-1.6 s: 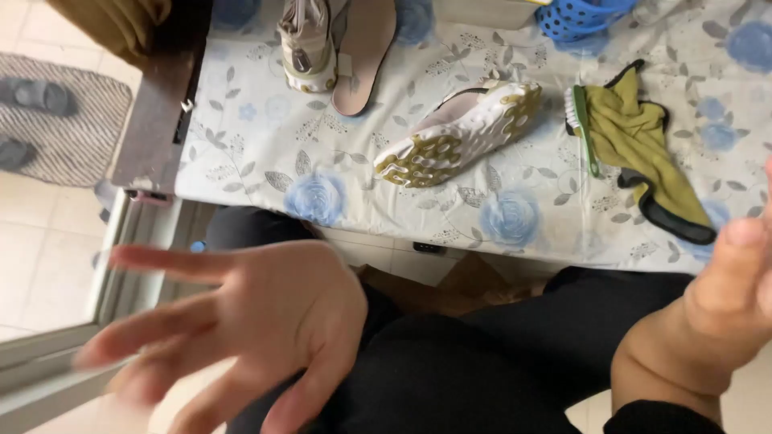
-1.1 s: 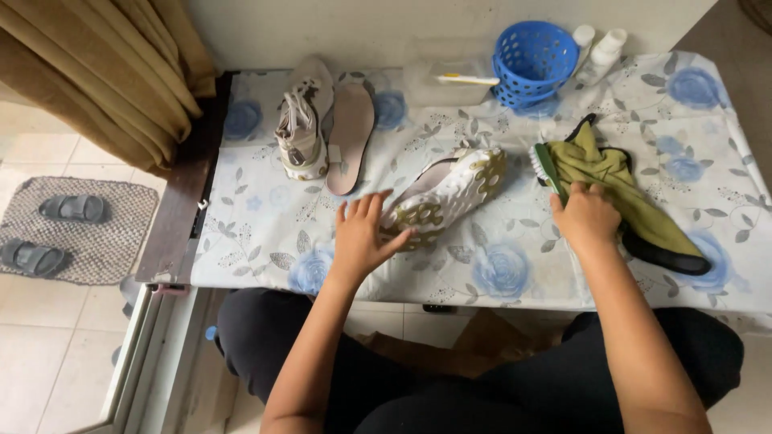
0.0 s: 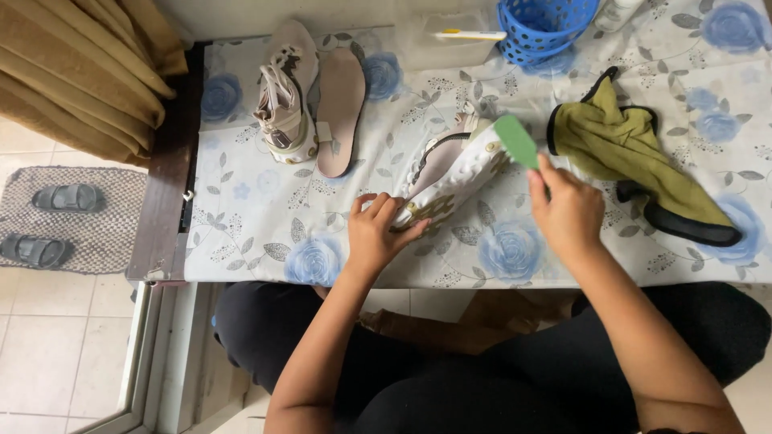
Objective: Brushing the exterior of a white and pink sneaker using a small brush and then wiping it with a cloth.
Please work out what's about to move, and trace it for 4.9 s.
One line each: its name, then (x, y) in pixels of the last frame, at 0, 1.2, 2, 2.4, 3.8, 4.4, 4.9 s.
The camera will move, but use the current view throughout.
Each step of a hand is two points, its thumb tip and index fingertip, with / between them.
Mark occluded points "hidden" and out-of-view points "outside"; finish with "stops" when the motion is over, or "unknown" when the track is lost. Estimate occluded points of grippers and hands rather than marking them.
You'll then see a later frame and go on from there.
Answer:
white and pink sneaker: (449, 172) (452, 176) (452, 173) (450, 174) (430, 186) stops
green scrub brush: (525, 152) (487, 192) (531, 147) (511, 161) (584, 217) stops
right hand: (531, 173)/(537, 154) (501, 207)/(499, 188) (538, 175)/(547, 153) (522, 181)/(525, 162) outside unknown

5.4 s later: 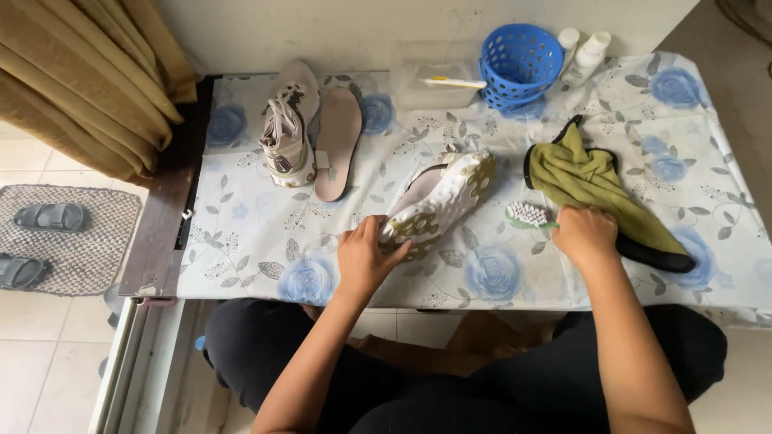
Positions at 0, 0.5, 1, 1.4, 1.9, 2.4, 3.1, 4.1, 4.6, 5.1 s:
green scrub brush: (542, 221) (530, 177) (493, 190) (481, 204) (490, 194) (511, 181) (503, 180) (482, 211) (494, 200) (453, 245)
left hand: (411, 243)/(383, 220) (419, 246)/(391, 230) (415, 247)/(392, 240) (417, 248)/(400, 241) (419, 250)/(397, 242) (418, 248)/(398, 241) (417, 251)/(400, 243) (417, 254)/(398, 246) stops
right hand: (553, 230)/(565, 226) (541, 208)/(543, 190) (494, 205)/(504, 192) (482, 219)/(489, 203) (494, 209)/(501, 191) (518, 199)/(523, 181) (510, 198)/(516, 180) (483, 226)/(492, 209) (497, 216)/(504, 196) (461, 259)/(458, 237)

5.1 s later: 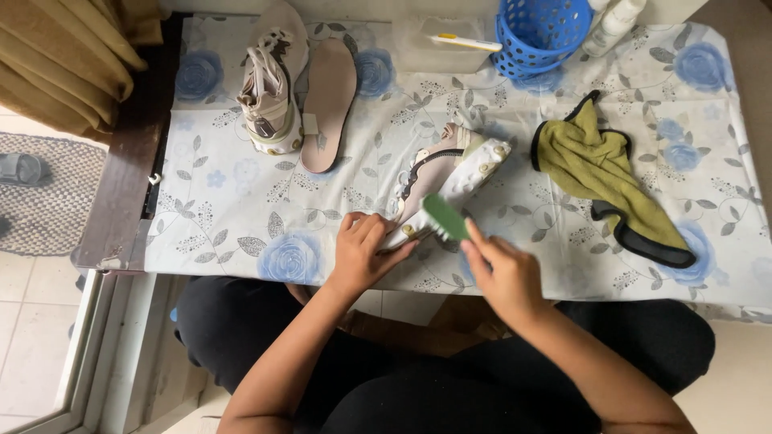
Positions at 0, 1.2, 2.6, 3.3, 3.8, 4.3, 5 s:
green scrub brush: (456, 227) (469, 214) (514, 164) (517, 167) (515, 159) (471, 206) (482, 205)
right hand: (465, 244)/(463, 221) (480, 231)/(480, 209) (518, 182)/(528, 162) (522, 186)/(527, 168) (519, 178)/(530, 160) (480, 223)/(482, 205) (487, 221)/(491, 205)

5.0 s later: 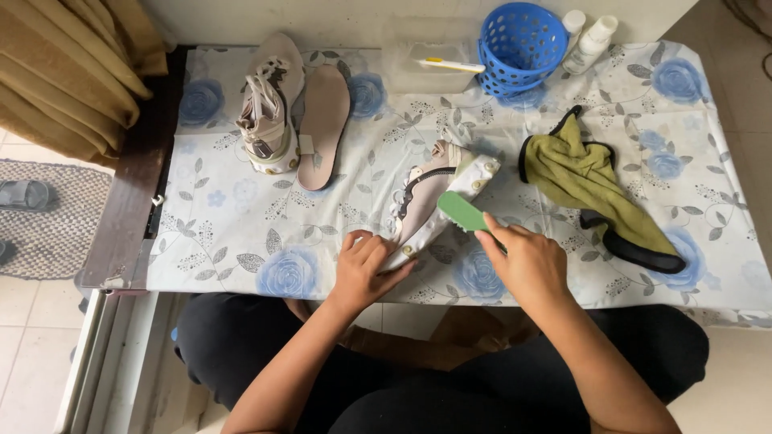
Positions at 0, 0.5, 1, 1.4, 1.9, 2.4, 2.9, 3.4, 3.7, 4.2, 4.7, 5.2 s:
white and pink sneaker: (437, 197) (436, 204) (434, 202) (435, 205) (437, 201) (433, 204) (431, 204) (435, 198) (435, 196) (431, 202) (436, 192) (439, 180)
green scrub brush: (474, 221) (511, 178) (502, 194) (505, 156) (452, 238) (473, 211) (468, 219) (433, 265) (446, 241) (466, 218) (504, 175) (460, 207)
left hand: (413, 257)/(395, 248) (412, 257)/(395, 248) (413, 259)/(395, 250) (411, 257)/(392, 249) (410, 256)/(390, 248) (406, 256)/(389, 247) (405, 254)/(387, 246) (405, 257)/(387, 248) (406, 255)/(387, 247) (407, 255)/(389, 246) (407, 241)/(386, 231) (411, 227)/(391, 215)
right hand: (479, 236)/(483, 220) (513, 193)/(524, 177) (502, 213)/(514, 196) (515, 169)/(516, 171) (461, 258)/(461, 235) (477, 227)/(481, 208) (476, 235)/(478, 216) (442, 278)/(434, 253) (459, 257)/(454, 237) (479, 234)/(479, 215) (512, 192)/(520, 174) (469, 225)/(468, 206)

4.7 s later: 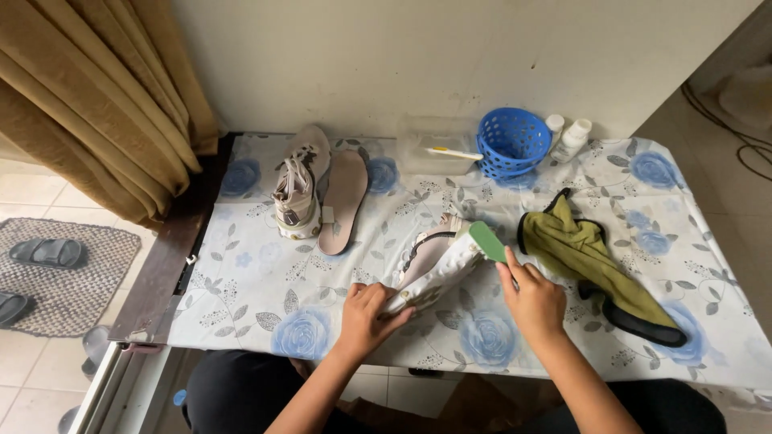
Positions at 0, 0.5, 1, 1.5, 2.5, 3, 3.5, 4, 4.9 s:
green scrub brush: (496, 251) (460, 280) (496, 247) (504, 243) (503, 251) (484, 270) (484, 260) (506, 242) (478, 268)
left hand: (412, 307)/(393, 297) (415, 295)/(398, 283) (417, 302)/(403, 295) stops
right hand: (504, 266)/(510, 250) (468, 296)/(466, 279) (501, 263)/(506, 247) (510, 259)/(514, 243) (508, 269)/(514, 252) (492, 281)/(493, 269) (493, 275)/(494, 258) (510, 258)/(516, 242) (488, 277)/(485, 265)

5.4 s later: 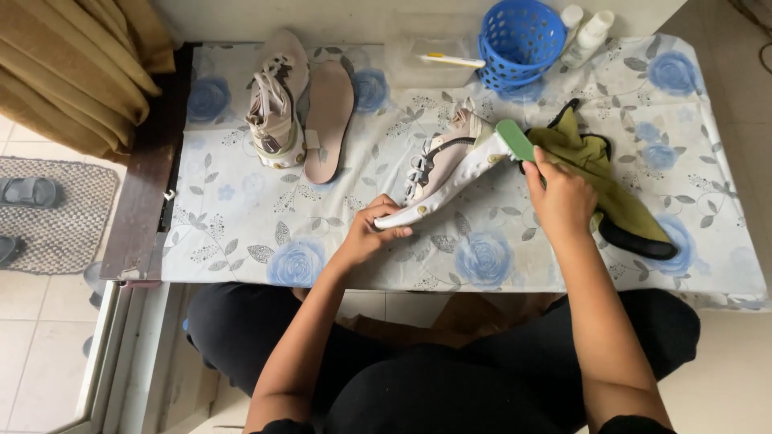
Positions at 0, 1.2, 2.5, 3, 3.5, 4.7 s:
green scrub brush: (522, 148) (507, 170) (461, 207) (438, 231) (492, 177) (533, 46)
left hand: (414, 234)/(407, 223) (404, 229)/(397, 223) (407, 231)/(399, 223) (407, 230)/(400, 223) (406, 229)/(401, 219) (405, 222)/(397, 204)
right hand: (527, 168)/(536, 150) (511, 185)/(519, 167) (467, 222)/(468, 204) (449, 243)/(441, 219) (495, 193)/(504, 180) (490, 83)/(489, 72)

